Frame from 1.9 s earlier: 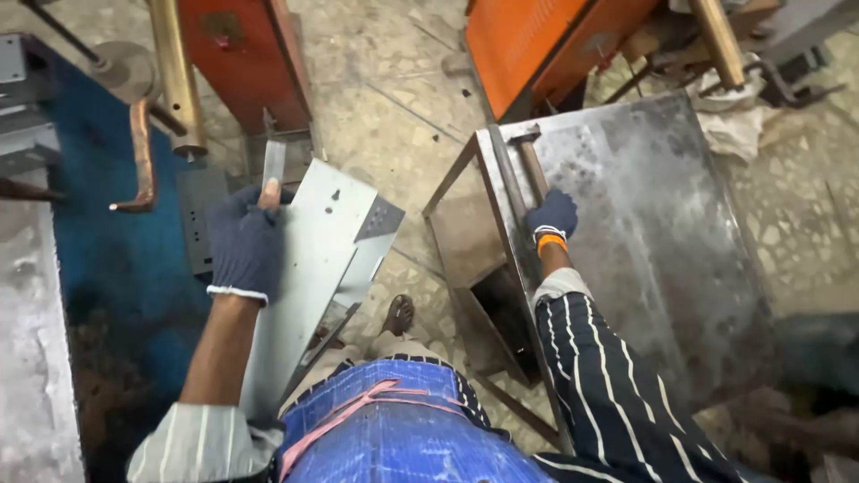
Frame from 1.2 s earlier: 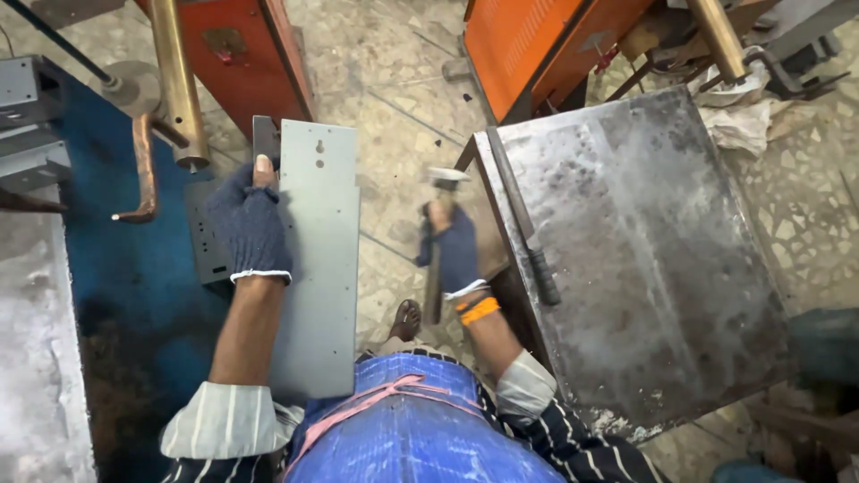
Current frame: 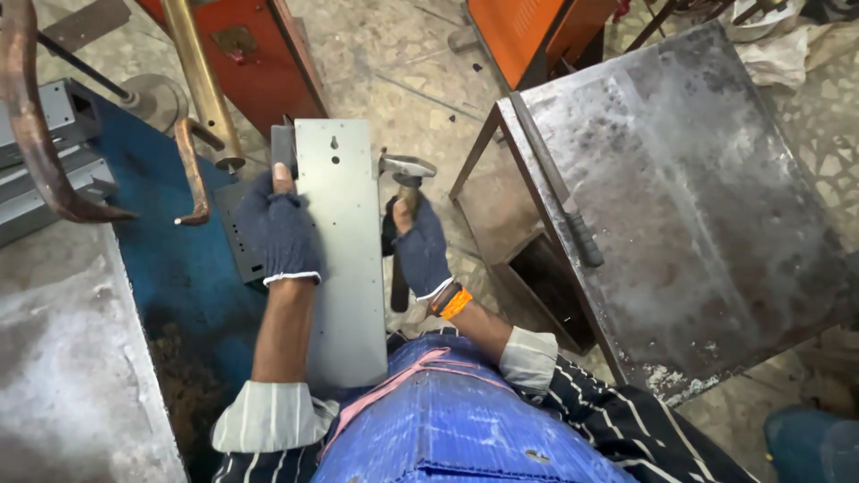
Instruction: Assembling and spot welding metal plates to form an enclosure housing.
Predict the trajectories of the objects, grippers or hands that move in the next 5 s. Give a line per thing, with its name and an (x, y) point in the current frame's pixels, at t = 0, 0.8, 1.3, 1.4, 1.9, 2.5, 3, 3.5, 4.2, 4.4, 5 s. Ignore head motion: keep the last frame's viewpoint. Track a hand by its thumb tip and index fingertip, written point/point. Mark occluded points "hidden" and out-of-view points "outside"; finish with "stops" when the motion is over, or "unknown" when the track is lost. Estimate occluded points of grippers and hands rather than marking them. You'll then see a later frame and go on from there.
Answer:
wooden-handled hammer: (404, 221) (402, 222) (389, 222) (383, 223) (385, 229) (386, 237) (408, 221) (411, 228) (409, 236) (396, 245) (406, 237)
small flat metal strip: (282, 148) (275, 154) (279, 151) (274, 150) (274, 151) (280, 160) (278, 165) (285, 165) (284, 170) (283, 166) (292, 163)
left hand: (278, 165)/(294, 178) (271, 170)/(288, 190) (274, 168)/(292, 186) (270, 168)/(291, 185) (269, 170)/(290, 190) (274, 177)/(288, 203) (271, 183)/(286, 211) (280, 182)/(294, 209) (276, 186)/(291, 212) (276, 181)/(291, 209) (283, 179)/(299, 207)
right hand: (398, 202)/(392, 208) (411, 195)/(396, 210) (380, 212)/(374, 218) (377, 213)/(369, 214) (387, 202)/(377, 215) (400, 203)/(391, 224) (413, 192)/(398, 211) (419, 193)/(401, 212) (396, 205)/(386, 229) (391, 210)/(385, 226) (396, 212)/(389, 227)

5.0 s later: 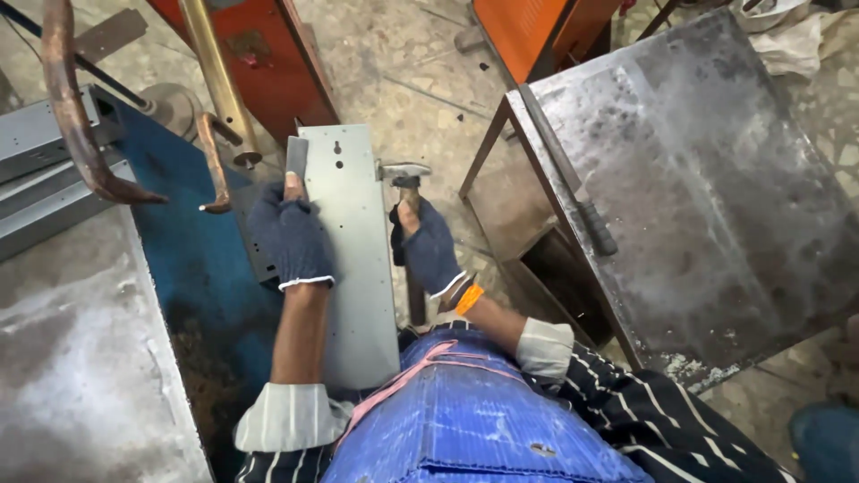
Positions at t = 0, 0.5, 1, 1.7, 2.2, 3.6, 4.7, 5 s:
grey sheet-metal enclosure frame: (353, 255) (354, 253) (356, 251) (362, 248) (363, 260) (261, 354) (164, 322) (175, 316)
wooden-handled hammer: (409, 228) (427, 220) (417, 225) (439, 209) (570, 135) (545, 153) stops
small flat metal strip: (297, 158) (300, 157) (301, 153) (293, 155) (319, 159) (191, 275) (123, 211) (125, 213)
left hand: (288, 174)/(305, 202) (290, 172)/(306, 202) (293, 168)/(308, 194) (289, 171)/(306, 187) (312, 171)/(319, 192) (184, 289)/(204, 302) (108, 227)/(120, 238) (111, 229)/(124, 237)
right hand: (400, 206)/(393, 221) (412, 195)/(405, 210) (406, 196)/(406, 199) (424, 181)/(416, 195) (563, 145)/(568, 127) (312, 311)/(303, 258) (220, 212)/(215, 198) (226, 207)/(222, 203)

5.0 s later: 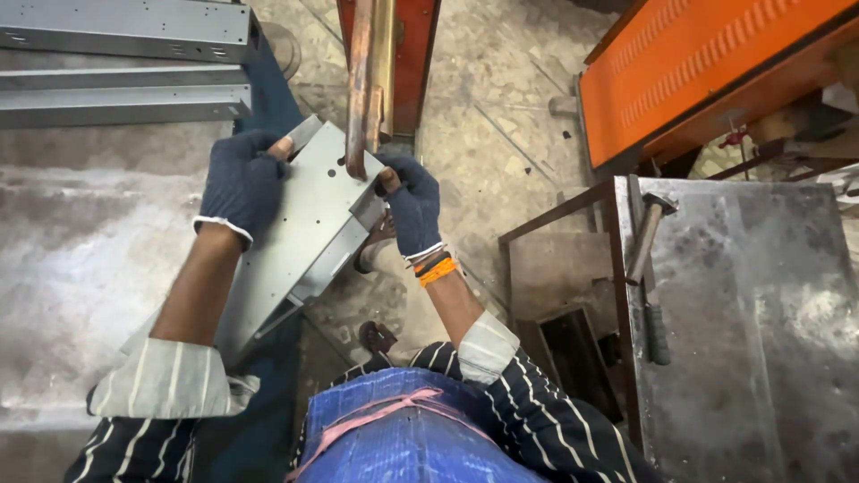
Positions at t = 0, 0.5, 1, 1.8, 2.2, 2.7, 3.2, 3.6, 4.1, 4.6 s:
grey sheet-metal enclosure frame: (295, 241) (303, 241) (273, 228) (273, 228) (280, 240) (266, 309) (271, 346) (306, 358) (390, 375) (486, 317)
small flat metal strip: (302, 134) (302, 137) (300, 126) (284, 120) (266, 123) (228, 187) (236, 226) (325, 245) (470, 296) (510, 231)
left hand: (287, 142)/(287, 153) (289, 144)/(286, 163) (287, 126)/(279, 136) (273, 132)/(269, 143) (257, 135)/(262, 152) (220, 203)/(233, 224) (229, 241)/(239, 262) (315, 258)/(314, 278) (457, 301)/(441, 307) (491, 241)/(485, 245)
right hand: (384, 167)/(376, 160) (386, 164)/(378, 163) (375, 187)/(371, 169) (381, 230)/(375, 188) (384, 226)/(388, 191) (376, 245)/(376, 228) (366, 247)/(348, 252) (413, 307)/(397, 271) (466, 317)/(461, 303) (552, 344)/(573, 321)

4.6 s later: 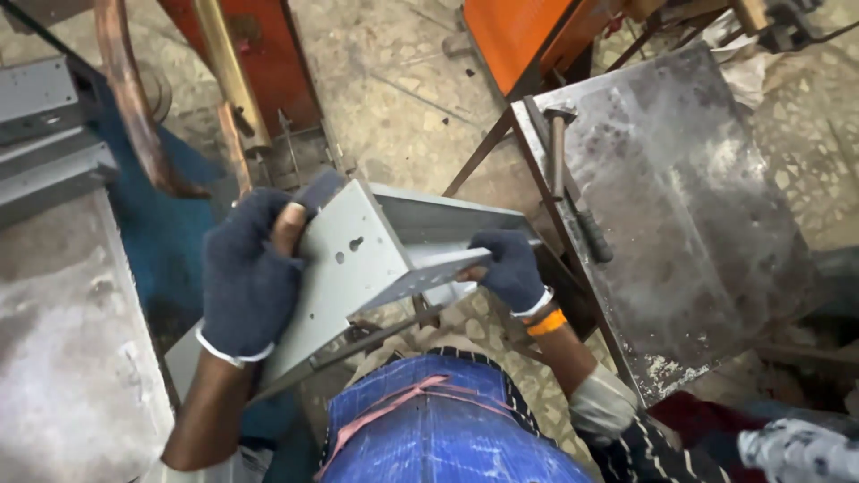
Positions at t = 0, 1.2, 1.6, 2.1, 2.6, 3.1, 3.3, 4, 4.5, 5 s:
grey sheet-metal enclosure frame: (362, 282) outside outside outside outside outside outside outside outside outside
small flat metal strip: (317, 192) (609, 97) (675, 119) (684, 133) (652, 116) (656, 113) (666, 127) (635, 136) (558, 131) (521, 138)
left hand: (296, 209)/(302, 215) (602, 104)/(585, 127) (667, 123)/(652, 148) (676, 135)/(668, 156) (645, 124)/(639, 144) (649, 121)/(644, 142) (659, 135)/(652, 154) (631, 139)/(628, 160) (556, 142)/(560, 131) (524, 150)/(522, 137)
right hand: (456, 279)/(470, 250) (758, 171)/(808, 181) (792, 123)/(827, 135) (771, 164)/(795, 145) (803, 113)/(842, 93) (805, 110)/(842, 96) (806, 110)/(841, 96) (823, 105)/(855, 92) (551, 167)/(581, 149) (592, 176)/(605, 167)

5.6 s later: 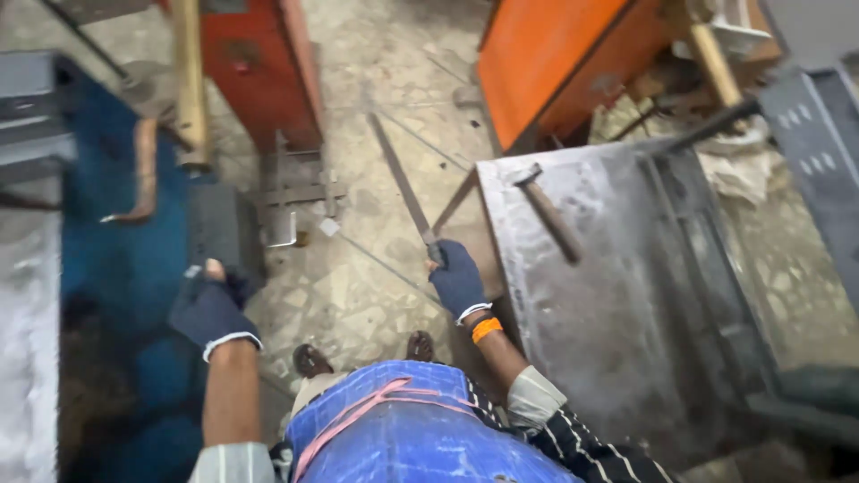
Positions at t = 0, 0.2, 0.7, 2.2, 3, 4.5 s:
long flat file with black handle: (407, 190) (179, 173) outside outside outside outside
small flat metal strip: (196, 272) (6, 243) outside outside outside outside
left hand: (210, 262)/(216, 269) outside/(52, 229) outside outside outside outside
right hand: (432, 264)/(440, 245) (340, 246)/(339, 210) (212, 255)/(203, 223) (9, 243)/outside (13, 233)/(2, 215) (113, 242)/(110, 206)

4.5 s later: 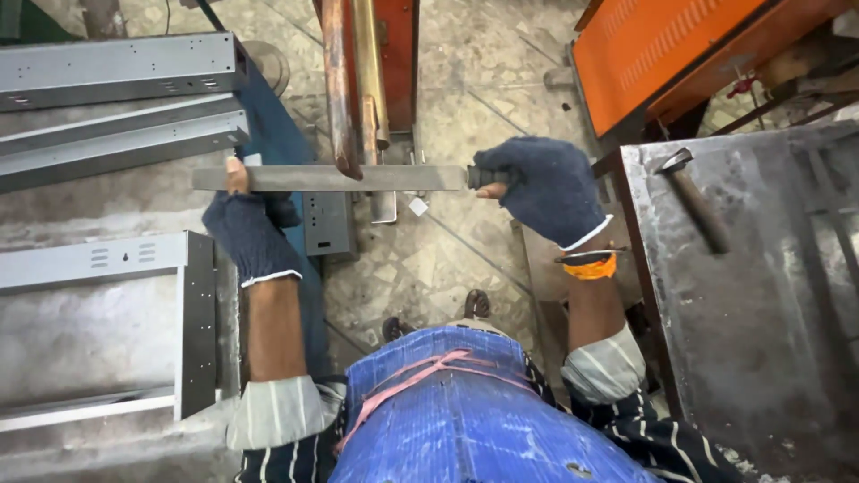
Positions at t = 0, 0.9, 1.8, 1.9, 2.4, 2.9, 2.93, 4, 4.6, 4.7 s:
long flat file with black handle: (356, 177) (346, 188) (320, 165) (310, 163) (281, 177) (324, 164) (326, 162) (602, 247) (677, 194) (673, 187)
small flat metal strip: (251, 162) hidden hidden hidden hidden hidden hidden hidden (545, 209) (548, 211)
left hand: (226, 164)/(261, 184) (194, 182)/(238, 196) (250, 215)/(276, 224) (250, 217)/(276, 226) (232, 234)/(258, 242) (239, 231)/(264, 239) (239, 230)/(265, 239) (502, 248)/(505, 245) (560, 217)/(557, 216) (562, 218)/(560, 218)
right hand: (476, 194)/(481, 160) (460, 182)/(467, 158) (437, 166)/(472, 132) (433, 169)/(461, 134) (418, 179)/(440, 140) (451, 161)/(486, 116) (448, 160)/(484, 118) (612, 301)/(627, 285) (670, 240)/(675, 231) (666, 234)/(671, 228)

